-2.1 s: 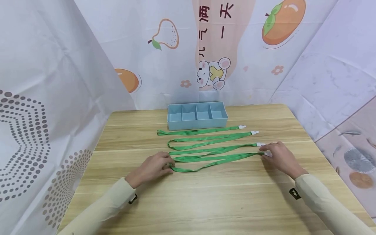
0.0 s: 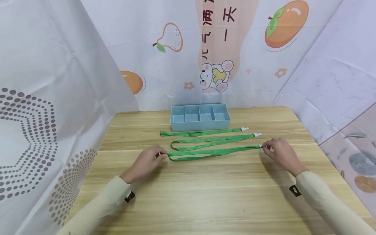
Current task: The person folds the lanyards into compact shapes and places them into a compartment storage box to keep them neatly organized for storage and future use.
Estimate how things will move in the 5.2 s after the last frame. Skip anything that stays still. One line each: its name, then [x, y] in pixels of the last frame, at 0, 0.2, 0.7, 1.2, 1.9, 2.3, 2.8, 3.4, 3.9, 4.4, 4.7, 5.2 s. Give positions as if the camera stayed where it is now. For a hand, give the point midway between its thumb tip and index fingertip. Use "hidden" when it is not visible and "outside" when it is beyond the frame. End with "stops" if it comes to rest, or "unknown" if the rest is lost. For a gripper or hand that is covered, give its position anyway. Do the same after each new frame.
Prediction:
green lanyard with white clip: [214, 152] [212, 151] [209, 152] [208, 155] [207, 156] [209, 156] [207, 157] [208, 149] [215, 144] [218, 138] [220, 133] [218, 139]
left hand: [165, 157] [162, 151] [165, 138] [177, 130] [197, 133] [209, 139] [212, 144] [210, 151] [209, 156] [202, 152] [194, 142] [191, 143]
right hand: [264, 150] [259, 149] [250, 148] [241, 150] [223, 150] [217, 145] [214, 142] [218, 137] [227, 133] [244, 127] [249, 127] [245, 135]

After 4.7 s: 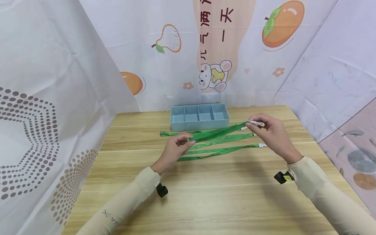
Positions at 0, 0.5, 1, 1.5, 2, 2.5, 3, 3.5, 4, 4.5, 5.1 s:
green lanyard with white clip: [219, 132] [217, 138] [216, 138] [214, 140] [213, 143] [213, 144] [211, 145] [208, 146] [209, 147] [209, 152] [198, 156]
left hand: [194, 141] [190, 142] [187, 138] [187, 144] [184, 148] [183, 151] [181, 153] [182, 148] [184, 144] [184, 148] [175, 153]
right hand: [247, 126] [244, 134] [240, 137] [240, 139] [239, 143] [239, 141] [235, 140] [232, 147] [232, 152] [229, 157] [218, 160]

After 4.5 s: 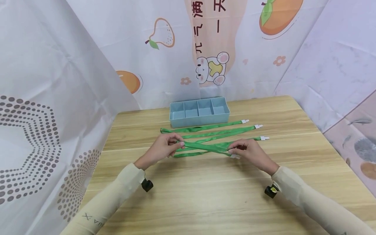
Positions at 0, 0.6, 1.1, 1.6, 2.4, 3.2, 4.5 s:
green lanyard with white clip: [207, 148] [196, 152] [185, 154] [184, 155] [187, 157] [190, 152] [195, 143]
left hand: [182, 144] [174, 149] [163, 152] [161, 154] [163, 154] [163, 145] [187, 128]
right hand: [228, 152] [217, 156] [203, 157] [204, 158] [206, 163] [211, 162] [200, 142]

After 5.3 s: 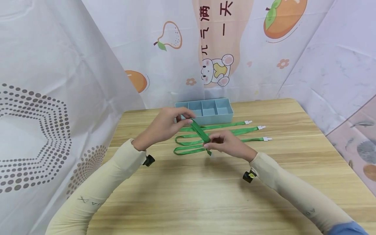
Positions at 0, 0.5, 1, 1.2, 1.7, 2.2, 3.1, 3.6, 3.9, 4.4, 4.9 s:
green lanyard with white clip: [201, 133] [206, 133] [216, 134] [216, 134] [214, 132] [213, 126] [212, 130] [214, 127] [211, 127] [207, 132] [209, 130]
left hand: [192, 122] [192, 137] [211, 139] [214, 139] [215, 137] [217, 133] [219, 142] [212, 140] [207, 137] stops
right hand: [204, 147] [213, 138] [213, 129] [213, 127] [214, 125] [215, 120] [209, 118] [219, 114] [219, 120] [209, 131] [212, 126]

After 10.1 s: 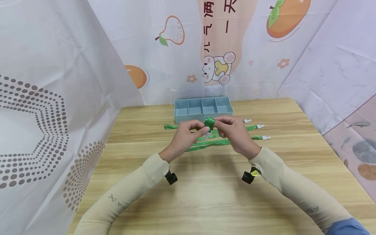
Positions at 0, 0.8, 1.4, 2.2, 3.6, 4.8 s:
left hand: [208, 130] [202, 129] [205, 128] [203, 126] [201, 126] [170, 114]
right hand: [210, 122] [209, 121] [206, 128] [207, 130] [208, 130] [212, 130]

